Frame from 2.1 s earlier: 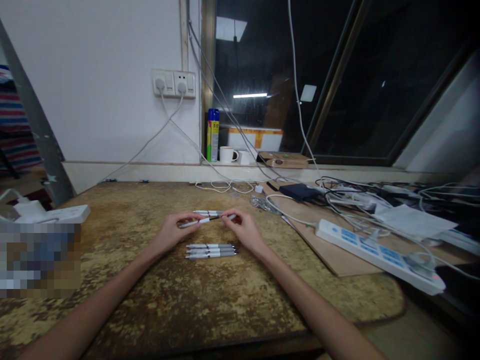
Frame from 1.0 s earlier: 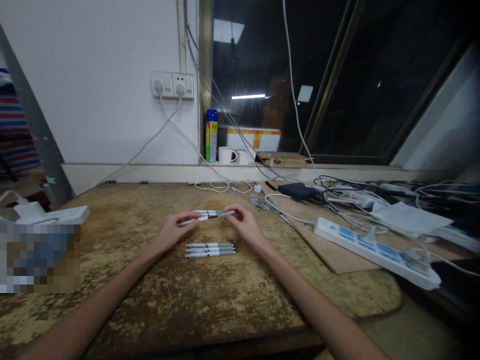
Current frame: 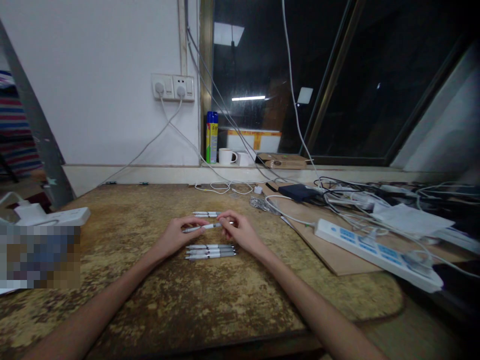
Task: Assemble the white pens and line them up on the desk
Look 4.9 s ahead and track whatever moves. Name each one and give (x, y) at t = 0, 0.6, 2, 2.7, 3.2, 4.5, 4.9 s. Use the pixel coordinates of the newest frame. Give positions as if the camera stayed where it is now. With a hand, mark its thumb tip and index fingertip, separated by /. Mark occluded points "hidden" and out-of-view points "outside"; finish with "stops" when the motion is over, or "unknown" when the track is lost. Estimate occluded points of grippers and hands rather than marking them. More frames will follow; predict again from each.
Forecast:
white pen with grey grip: (205, 227) (206, 225) (205, 226) (200, 222) (201, 216) (234, 205) (240, 202)
left hand: (205, 230)/(209, 226) (205, 229)/(208, 225) (205, 229)/(207, 226) (202, 217)/(197, 209) (195, 211)/(195, 215) (194, 216)/(197, 224) (194, 217)/(198, 226)
right hand: (220, 219)/(217, 221) (220, 224)/(216, 219) (219, 224)/(215, 221) (214, 228)/(207, 227) (207, 200)/(204, 205) (249, 188)/(244, 189) (254, 186)/(248, 187)

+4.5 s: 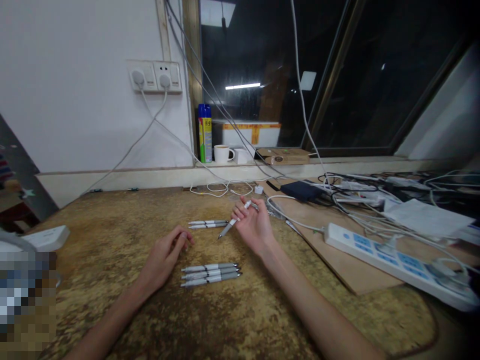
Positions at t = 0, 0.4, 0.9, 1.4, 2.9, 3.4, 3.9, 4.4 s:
white pen with grey grip: (235, 219) (241, 215) (238, 220) (238, 218) (208, 261) stops
white pen with grey grip: (208, 226) (208, 226) (208, 226) (208, 226) (208, 226) (209, 230) (208, 237) (207, 231)
left hand: (188, 237)/(193, 244) (189, 239)/(194, 246) (189, 239)/(194, 247) (191, 240)/(195, 248) (194, 268)/(194, 264) (189, 247)/(191, 246) (190, 246)/(195, 247) (202, 235)/(205, 231)
right hand: (251, 198)/(246, 200) (257, 196)/(250, 199) (255, 199)/(248, 200) (254, 198)/(247, 205) (220, 265)/(220, 262) (230, 230)/(226, 228) (226, 233)/(224, 231) (218, 234)/(215, 231)

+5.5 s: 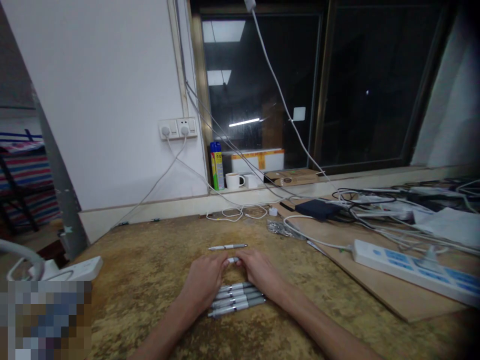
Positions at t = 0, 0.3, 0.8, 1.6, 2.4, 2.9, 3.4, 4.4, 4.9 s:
white pen with grey grip: (232, 260) (232, 260) (232, 263) (229, 265) (232, 266) (232, 264) (230, 266) (220, 262) (216, 258)
left hand: (228, 263)/(232, 265) (225, 263)/(229, 265) (226, 266)/(229, 270) (228, 264)/(230, 264) (230, 267)/(233, 266) (230, 267)/(235, 265) (229, 263)/(235, 276) (226, 265)/(231, 258) (223, 261)/(228, 247)
right hand: (246, 267)/(234, 267) (245, 266)/(230, 263) (246, 267)/(231, 263) (235, 265)/(232, 264) (235, 262)/(235, 267) (235, 266)/(234, 260) (237, 267)/(237, 260) (250, 243)/(247, 241) (246, 245)/(245, 254)

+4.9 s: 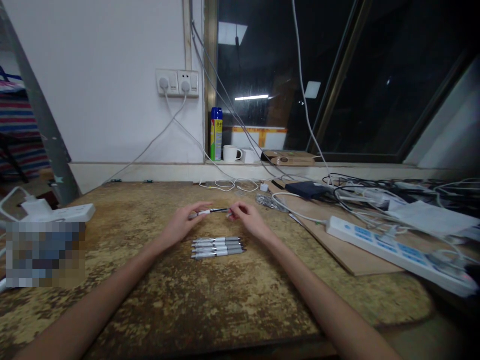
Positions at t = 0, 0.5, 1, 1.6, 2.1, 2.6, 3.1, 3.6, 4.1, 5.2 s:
thin pen ink refill: (219, 210) (227, 203) (226, 201) (230, 203) (224, 203) (224, 204) (223, 205) (220, 209) (218, 210) (218, 206)
left hand: (209, 215)/(215, 205) (201, 213)/(205, 211) (200, 213)/(204, 209) (201, 211)/(207, 209) stops
right hand: (231, 206)/(230, 214) (237, 203)/(236, 202) (238, 199)/(235, 207) (241, 196)/(238, 210) (242, 196)/(239, 212) (242, 196)/(238, 211) (240, 197)/(237, 212) (227, 206)/(226, 211) (225, 209)/(224, 212) (233, 200)/(232, 199)

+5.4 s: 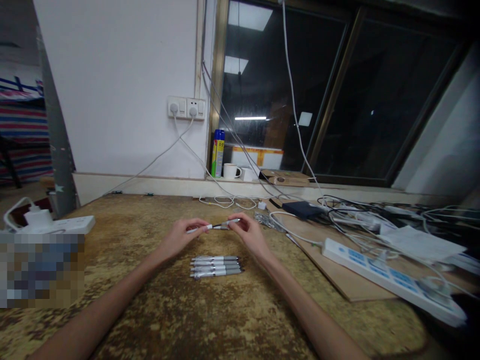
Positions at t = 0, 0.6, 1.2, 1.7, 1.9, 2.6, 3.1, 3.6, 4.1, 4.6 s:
white pen with grey grip: (203, 228) (209, 231) (211, 234) (211, 234) (211, 234) (211, 235) (211, 234) (206, 228) (215, 234) (240, 231)
left hand: (208, 228)/(212, 229) (211, 233)/(215, 232) (213, 236)/(217, 234) (214, 237)/(217, 234) (214, 236)/(217, 233) (215, 237)/(218, 235) (215, 237)/(218, 234) (212, 231)/(207, 224) (218, 234)/(218, 232) (204, 228)/(195, 244)
right hand: (229, 223)/(229, 220) (222, 230)/(221, 229) (223, 229)/(219, 229) (225, 228)/(219, 231) (224, 231)/(220, 227) (224, 231)/(218, 229) (223, 230)/(219, 230) (221, 230)/(216, 229) (224, 223)/(219, 224) (254, 209)/(252, 218)

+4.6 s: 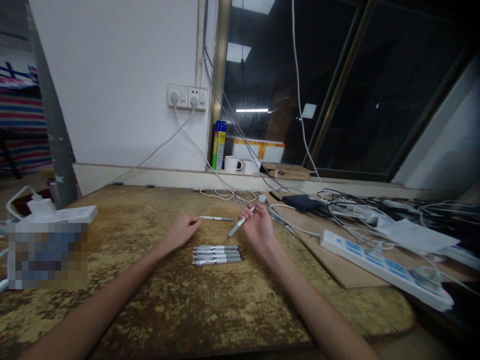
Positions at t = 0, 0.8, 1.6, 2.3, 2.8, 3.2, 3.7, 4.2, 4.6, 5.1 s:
white pen with grey grip: (241, 222) (245, 218) (246, 217) (247, 216) (246, 216) (246, 217) (247, 216) (244, 216) (221, 227) (215, 237)
left hand: (205, 219)/(196, 233) (202, 224)/(201, 232) (202, 227)/(201, 233) (203, 226)/(200, 235) (203, 228)/(200, 235) (203, 228)/(199, 236) (203, 228)/(200, 235) (210, 222)/(213, 218) (218, 225)/(219, 226) (205, 236)/(203, 238)
right hand: (255, 201)/(253, 209) (263, 199)/(259, 203) (263, 199)/(260, 200) (263, 199)/(260, 199) (263, 198)/(260, 196) (265, 198)/(260, 196) (265, 198)/(261, 196) (242, 202)/(242, 201) (224, 222)/(222, 227) (229, 237)/(228, 240)

